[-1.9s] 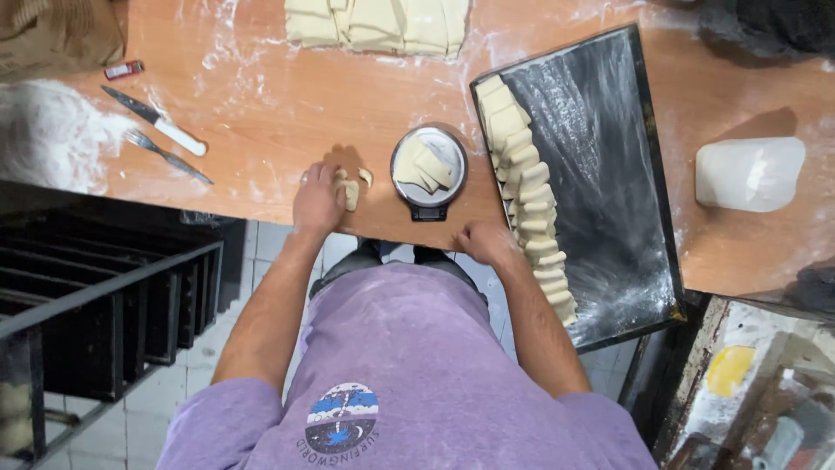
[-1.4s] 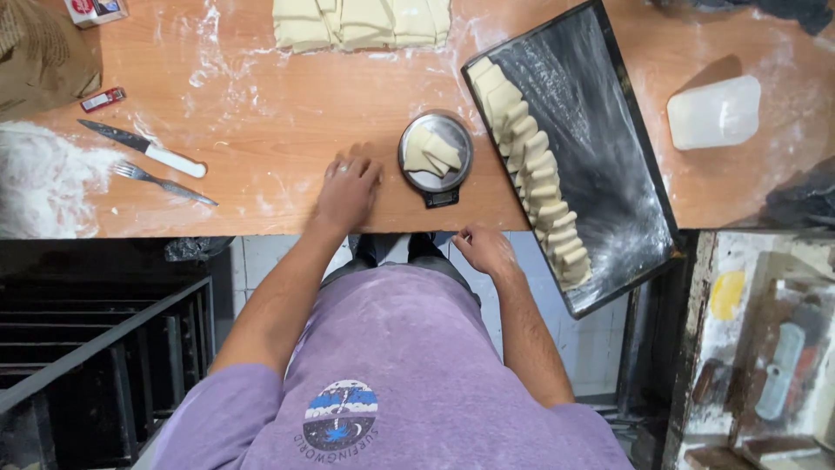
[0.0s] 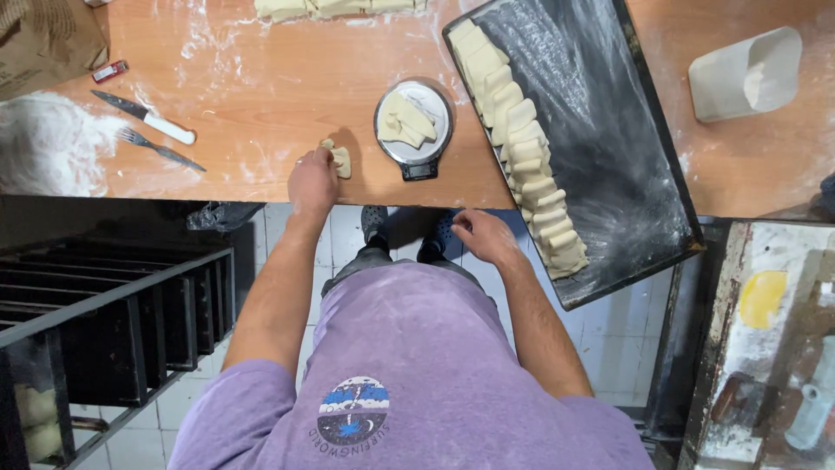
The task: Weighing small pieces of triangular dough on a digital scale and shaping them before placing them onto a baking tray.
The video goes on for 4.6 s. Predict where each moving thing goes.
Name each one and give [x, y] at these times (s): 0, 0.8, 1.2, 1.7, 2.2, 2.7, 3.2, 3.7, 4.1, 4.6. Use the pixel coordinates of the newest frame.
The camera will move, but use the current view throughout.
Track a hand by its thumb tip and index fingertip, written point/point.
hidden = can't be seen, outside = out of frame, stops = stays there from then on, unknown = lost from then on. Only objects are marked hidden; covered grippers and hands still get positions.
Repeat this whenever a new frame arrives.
triangular dough piece: [404, 121] [404, 121] [404, 121] [404, 121] [404, 121] [408, 122] [416, 130] [433, 138] [404, 120] [424, 131]
ragged dough scrap: [342, 162] [342, 162] [341, 166] [349, 172] [344, 179] [328, 168] stops
small dough bit: [327, 144] [385, 128] [382, 128] hidden hidden hidden hidden hidden hidden hidden
left hand: [333, 164]/[329, 162] [385, 143]/[384, 138] [319, 165]/[321, 145] [325, 166]/[327, 156] [327, 159]/[325, 155] [376, 142]/[381, 123] [406, 147]/[407, 138] [398, 116]/[394, 111] [375, 104]/[383, 95] [384, 127]/[386, 119]
right hand: [454, 231]/[458, 225] [451, 251]/[457, 244] [428, 247]/[435, 242] [335, 178]/[347, 158] [323, 183]/[322, 182] [419, 135]/[430, 128] [457, 154]/[466, 143] [506, 166]/[510, 162] [394, 109]/[397, 103] [448, 144]/[446, 128]

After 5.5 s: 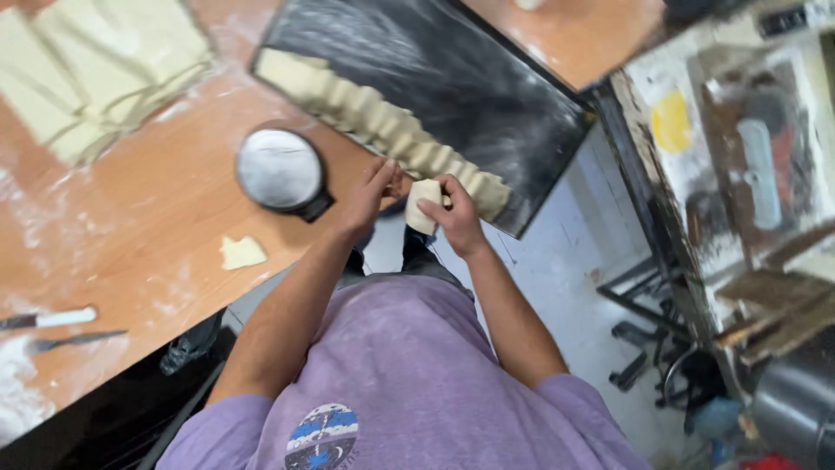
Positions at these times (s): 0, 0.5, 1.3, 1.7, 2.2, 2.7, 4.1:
triangular dough piece: [424, 206] [501, 201] [507, 204] stops
triangular dough piece: hidden hidden [161, 11] [161, 11] [143, 46] [180, 215] [305, 170]
left hand: [391, 164]/[397, 179] [505, 199]/[503, 174] [224, 250]/[213, 240] [77, 247]/[57, 243] [135, 255]/[132, 242] [106, 238]/[105, 233] [243, 178]/[225, 171]
right hand: [422, 200]/[429, 185] [524, 208]/[542, 189] [249, 151]/[239, 131] outside [102, 72]/[92, 34] [127, 201]/[112, 184] [321, 173]/[325, 170]

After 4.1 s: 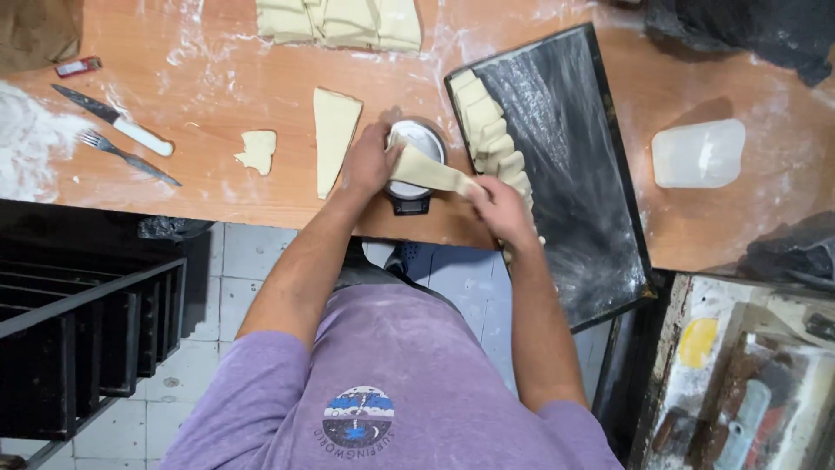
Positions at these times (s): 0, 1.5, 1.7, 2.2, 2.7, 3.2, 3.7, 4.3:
triangular dough piece: [425, 170] [408, 160] [408, 160] [408, 160] [408, 160] [408, 160] [408, 160] [423, 170]
ragged dough scrap: [257, 150] [394, 235] [381, 226] [356, 224] [347, 219] [374, 260] [392, 267] hidden
left hand: [400, 146]/[388, 130] [404, 231]/[404, 225] [381, 229]/[386, 225] [350, 233]/[361, 227] [337, 225]/[343, 214] [384, 256]/[378, 248] [407, 275]/[399, 263] [392, 174]/[402, 144]
right hand: [468, 189]/[465, 187] [409, 246]/[409, 226] [400, 221]/[400, 210] [391, 165]/[390, 144] [390, 159]/[397, 148] [386, 261]/[385, 253] [411, 276]/[414, 271] [434, 181]/[448, 170]

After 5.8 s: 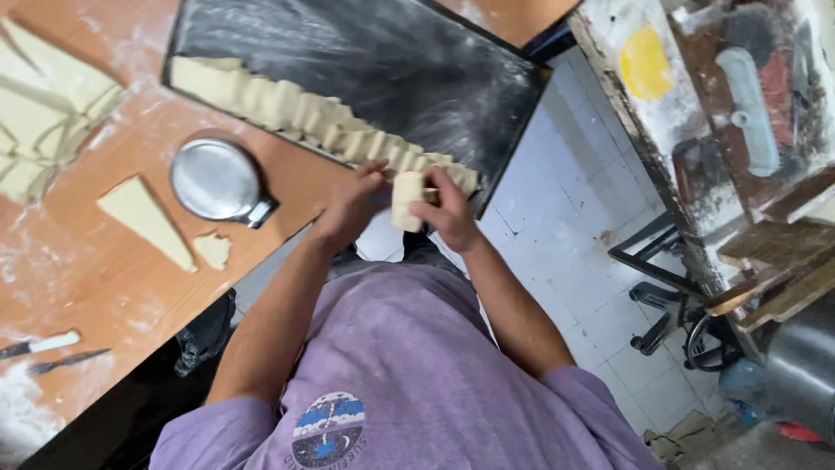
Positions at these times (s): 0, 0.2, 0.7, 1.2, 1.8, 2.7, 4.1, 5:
triangular dough piece: [408, 200] [463, 194] [453, 188] [470, 192] stops
triangular dough piece: [144, 218] [144, 218] [144, 218] [144, 218] [150, 231] [138, 275] [189, 190] [200, 188]
ragged dough scrap: [213, 249] [213, 249] [213, 249] [194, 260] [202, 259] [202, 259] hidden [243, 267]
left hand: [374, 176]/[385, 165] [469, 185]/[464, 164] [451, 185]/[444, 151] [191, 267]/[188, 255] [113, 262]/[121, 255] [86, 293]/[92, 284] [155, 235]/[140, 228] [219, 276]/[224, 269]
right hand: [411, 208]/[415, 183] [488, 201]/[495, 178] [475, 210]/[480, 177] [216, 237]/[213, 222] [86, 239]/[112, 228] [95, 194]/[103, 195] [165, 189]/[186, 183] [221, 286]/[220, 270]

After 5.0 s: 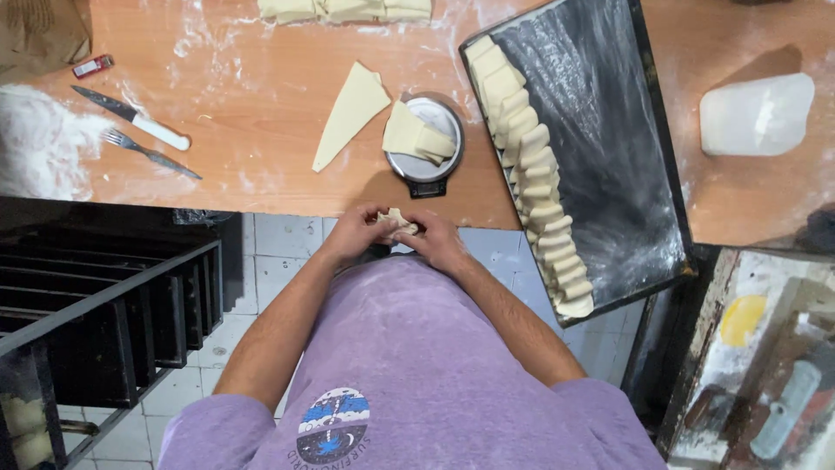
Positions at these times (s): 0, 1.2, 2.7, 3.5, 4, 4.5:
triangular dough piece: [416, 136] [416, 136] [430, 142] [432, 148] [493, 153] [547, 56]
ragged dough scrap: [397, 223] [348, 253] [350, 195] stops
left hand: [394, 224]/[393, 218] [350, 270]/[346, 253] [413, 143]/[420, 127] [395, 128]/[397, 109] [485, 102]/[492, 109] [553, 22]/outside
right hand: [398, 237]/[403, 222] [349, 273]/[352, 262] [454, 174]/[468, 146] [490, 168]/[490, 164] [498, 140]/[518, 123] [557, 59]/[586, 35]

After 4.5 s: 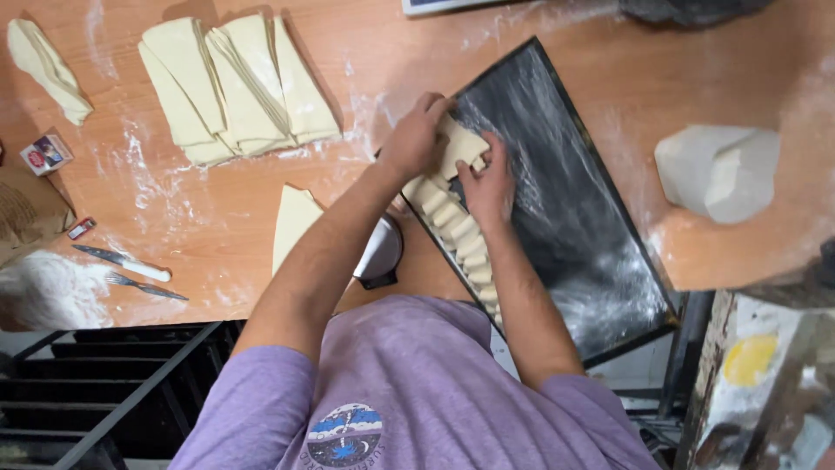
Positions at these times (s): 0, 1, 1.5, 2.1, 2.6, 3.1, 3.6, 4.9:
triangular dough piece: [459, 146] [443, 152] stops
triangular dough piece: [295, 219] [278, 294] [328, 297] [344, 259] stops
ragged dough scrap: [303, 302] [303, 302] [303, 302] [334, 315] [360, 326] [346, 384] [330, 362] [321, 277]
left hand: [440, 137]/[451, 101] [224, 352]/[229, 322] [263, 280]/[263, 272] [311, 320]/[299, 302] [347, 345]/[344, 336] [331, 403]/[339, 393] [316, 389]/[324, 374] [315, 295]/[314, 283]
right hand: [459, 163]/[485, 134] [259, 351]/[252, 324] [360, 365]/[372, 362] [391, 311]/[411, 305] [349, 362]/[347, 346] [335, 423]/[334, 409] [332, 341]/[326, 331] [310, 323]/[301, 307]

